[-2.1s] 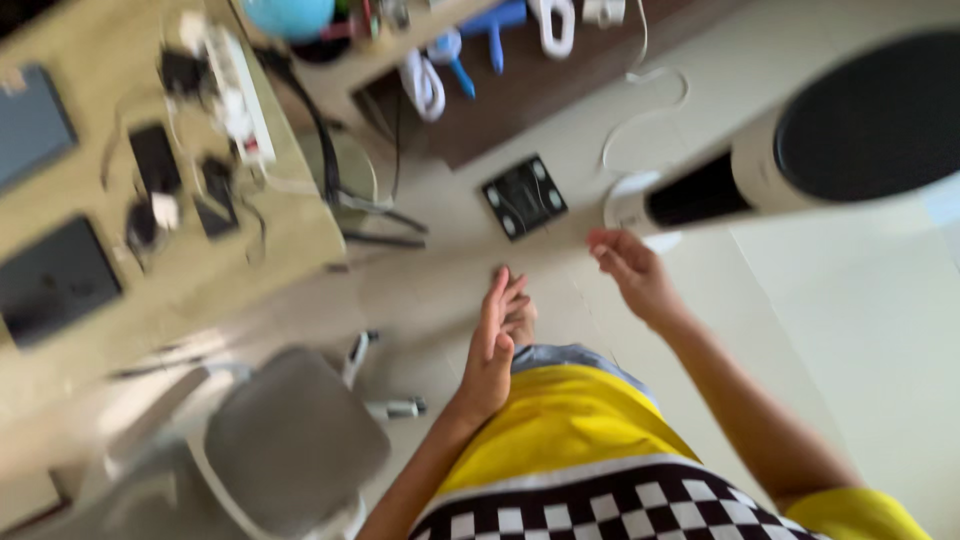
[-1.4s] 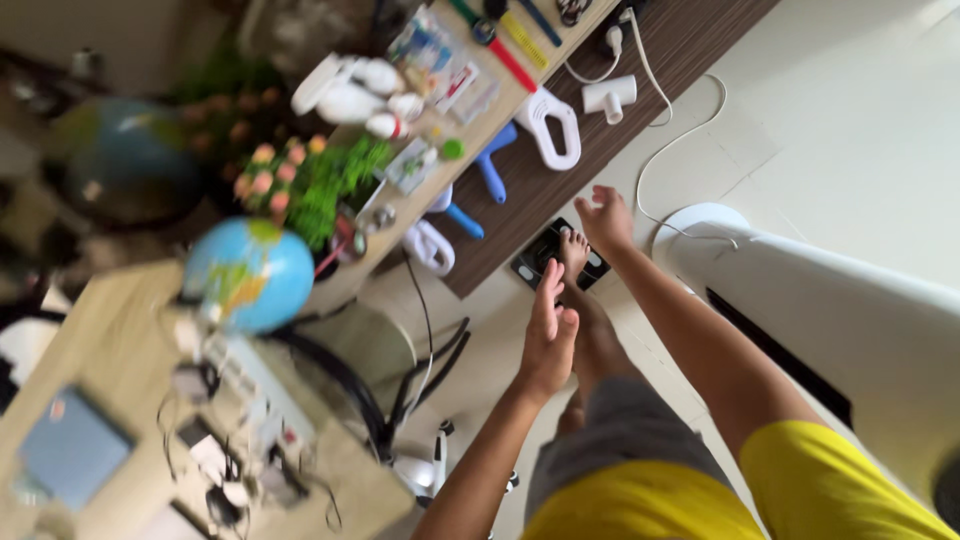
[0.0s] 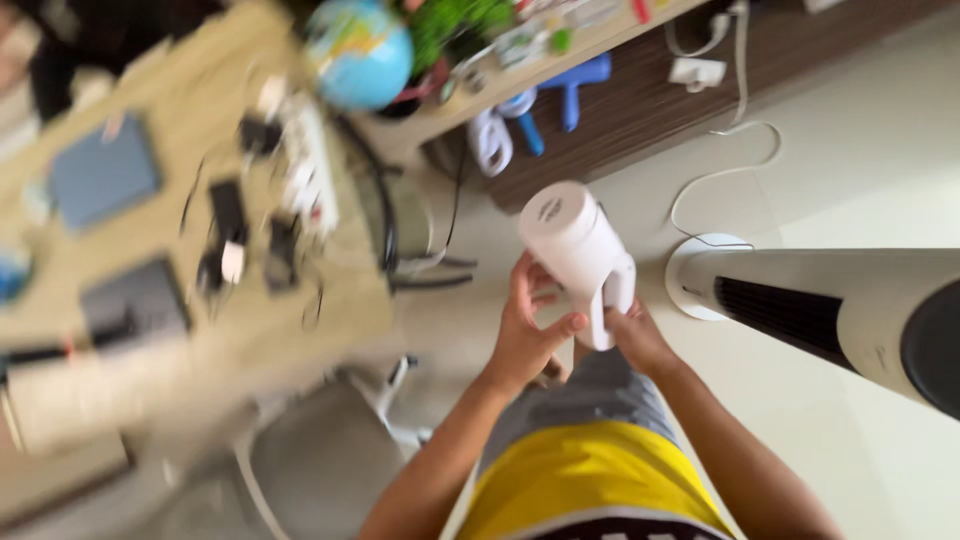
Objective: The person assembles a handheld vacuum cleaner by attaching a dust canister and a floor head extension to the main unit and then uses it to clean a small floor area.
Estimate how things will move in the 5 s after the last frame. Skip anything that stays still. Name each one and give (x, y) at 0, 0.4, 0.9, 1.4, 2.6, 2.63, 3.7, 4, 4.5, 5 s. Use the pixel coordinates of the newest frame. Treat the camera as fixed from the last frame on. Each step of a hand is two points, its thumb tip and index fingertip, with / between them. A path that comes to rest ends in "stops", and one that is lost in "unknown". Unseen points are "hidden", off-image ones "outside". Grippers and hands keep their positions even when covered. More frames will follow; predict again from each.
white handheld vacuum main unit: (579, 252) (542, 416) outside outside outside outside outside outside outside outside
left hand: (583, 322)/(539, 248) outside/(511, 526) outside outside outside outside outside outside outside outside
right hand: (607, 304)/(596, 286) (579, 459)/(560, 440) outside outside outside outside outside outside outside outside

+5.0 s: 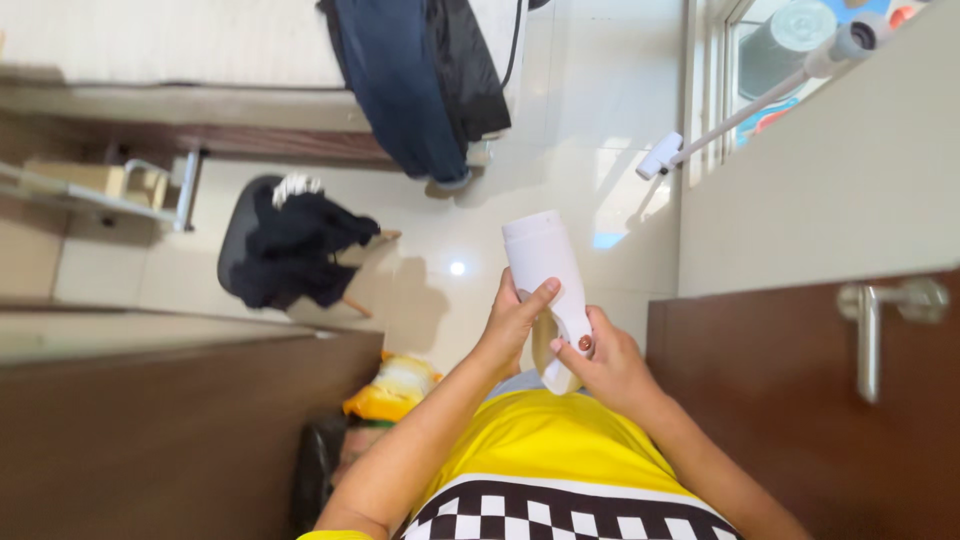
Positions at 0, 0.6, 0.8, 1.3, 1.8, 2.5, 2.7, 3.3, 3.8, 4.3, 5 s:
white handheld vacuum main unit: (549, 291) (571, 10) outside outside outside outside outside outside stops
translucent dust canister: (845, 46) (845, 46) (845, 46) (845, 46) (845, 46) (845, 46) (845, 46) (841, 48) (807, 99) (660, 50) outside
white extension tube with floor head: (723, 126) (723, 126) (723, 126) (723, 126) (723, 126) (723, 126) (723, 126) (719, 128) (711, 139) (643, 76) (578, 55)
left hand: (551, 283)/(540, 269) outside/(565, 4) outside outside outside outside outside outside (740, 55)/(727, 75) (669, 31)/(669, 68) outside
right hand: (557, 346)/(572, 328) (589, 40)/(608, 39) outside outside outside outside outside (777, 51)/(793, 39) (791, 99)/(808, 105) (664, 45)/(658, 74) (560, 18)/(562, 21)

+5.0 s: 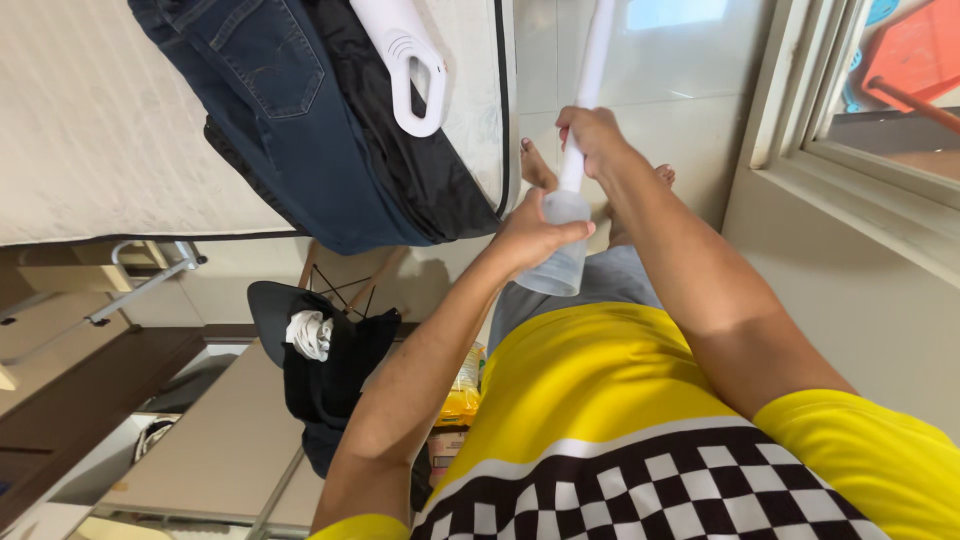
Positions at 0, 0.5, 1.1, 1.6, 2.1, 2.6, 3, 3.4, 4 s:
white handheld vacuum main unit: (403, 48) (403, 48) (403, 48) (403, 48) (403, 48) (403, 48) (405, 36) (380, 52) (310, 220)
translucent dust canister: (557, 245) (542, 222) (802, 197) (852, 194) (765, 195) (442, 248) (346, 191) (205, 150) (34, 241)
white extension tube with floor head: (593, 72) (679, 53) (823, 126) (881, 106) (901, 109) (569, 222) stops
left hand: (590, 226)/(561, 202) (544, 185)/(565, 189) (807, 145)/(815, 165) (857, 142)/(858, 162) (744, 146)/(782, 149) (392, 240)/(444, 212) (291, 197)/(335, 163) (172, 155)/(209, 122) (48, 209)/(68, 155)
right hand: (560, 119)/(562, 122) (659, 98)/(676, 109) (854, 159)/(856, 151) (901, 138)/(899, 135) (871, 127)/(876, 96) (487, 98)/(501, 75) (437, 75)/(446, 61) (425, 55)/(432, 10) (379, 215)/(378, 156)

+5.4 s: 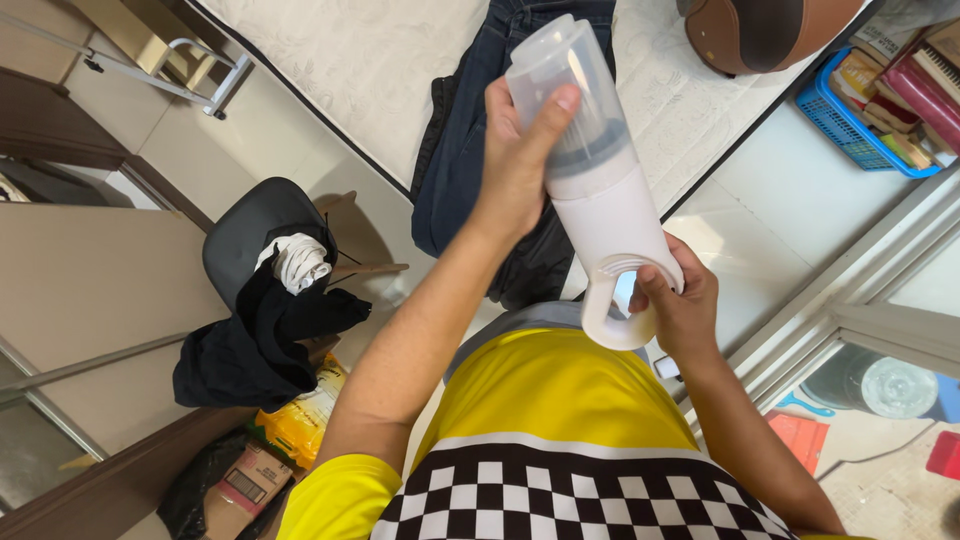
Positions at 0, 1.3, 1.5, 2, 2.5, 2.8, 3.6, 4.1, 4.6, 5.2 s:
white handheld vacuum main unit: (615, 237) (581, 265) (580, 271) (607, 261) (722, 383) (756, 494) (705, 511) (607, 517) (615, 507) (658, 517)
translucent dust canister: (567, 102) (551, 128) (549, 139) (625, 136) (793, 317) (811, 449) (725, 456) (644, 446) (648, 427) (684, 437)
white extension tube with floor head: (667, 368) (667, 368) (667, 368) (667, 368) (667, 368) (803, 474) (696, 424) (663, 353) (688, 358) (723, 370)
left hand: (564, 98)/(549, 74) (551, 146)/(556, 115) (546, 154)/(561, 127) (603, 197)/(603, 193) (746, 325)/(740, 351) (784, 440)/(758, 452) (705, 467)/(683, 477) (618, 474)/(607, 463) (616, 457)/(615, 452) (652, 465)/(652, 460)
right hand: (640, 266)/(641, 233) (619, 290)/(596, 287) (618, 296)/(595, 294) (609, 311)/(615, 278) (748, 429)/(738, 403) (786, 480)/(807, 490) (679, 447)/(681, 457) (659, 355)/(654, 357) (704, 346)/(707, 346) (746, 357)/(748, 354)

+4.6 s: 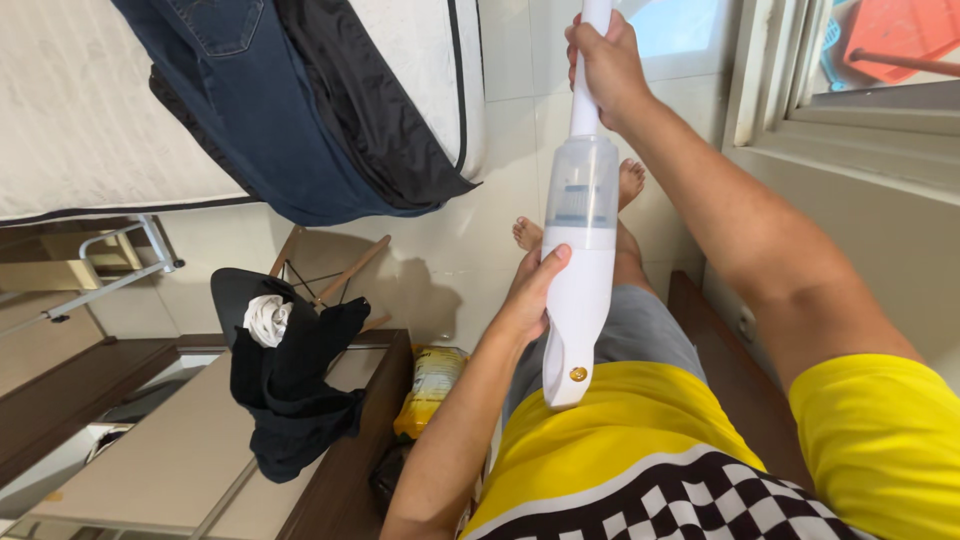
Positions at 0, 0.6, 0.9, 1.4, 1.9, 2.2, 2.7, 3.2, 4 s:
white handheld vacuum main unit: (578, 303) (616, 280) (621, 284) (615, 295) (629, 303) (647, 305) (666, 320) (670, 322) (686, 252)
translucent dust canister: (583, 185) (623, 157) (621, 166) (617, 185) (619, 193) (639, 196) (659, 217) (667, 218) (669, 138)
white extension tube with floor head: (590, 63) (621, 37) (615, 25) (614, 47) (599, 55) (622, 62) (635, 52) (649, 51) outside
left hand: (564, 249)/(581, 239) (599, 223)/(621, 212) (604, 230)/(624, 218) (620, 193)/(609, 180) (608, 78)/(624, 105) (641, 73)/(661, 105) (655, 95)/(671, 126) (669, 115)/(683, 146) (677, 85)/(676, 108)
right hand: (570, 32)/(577, 27) outside (599, 11)/(603, 12) (599, 42)/(612, 51) (587, 39)/(596, 46) outside outside (639, 3)/(647, 11) (768, 252)/(732, 281)

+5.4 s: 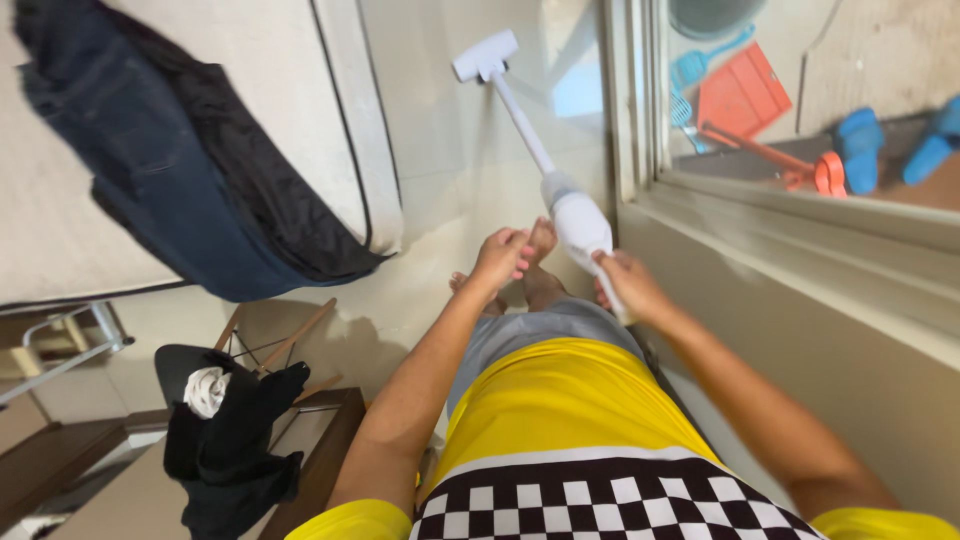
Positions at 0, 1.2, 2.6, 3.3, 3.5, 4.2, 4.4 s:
white handheld vacuum main unit: (588, 243) (470, 239) outside outside outside outside outside
translucent dust canister: (559, 189) (453, 188) outside outside outside outside outside
white extension tube with floor head: (518, 116) (419, 116) outside outside outside outside outside
left hand: (525, 232)/(530, 239) (322, 268)/(341, 267) (337, 101)/(363, 105) (266, 34)/(296, 47) (251, 15)/(285, 31) outside/(313, 9) outside/(348, 1)
right hand: (595, 255)/(595, 269) (468, 245)/(475, 264) outside outside outside outside/(481, 14) outside

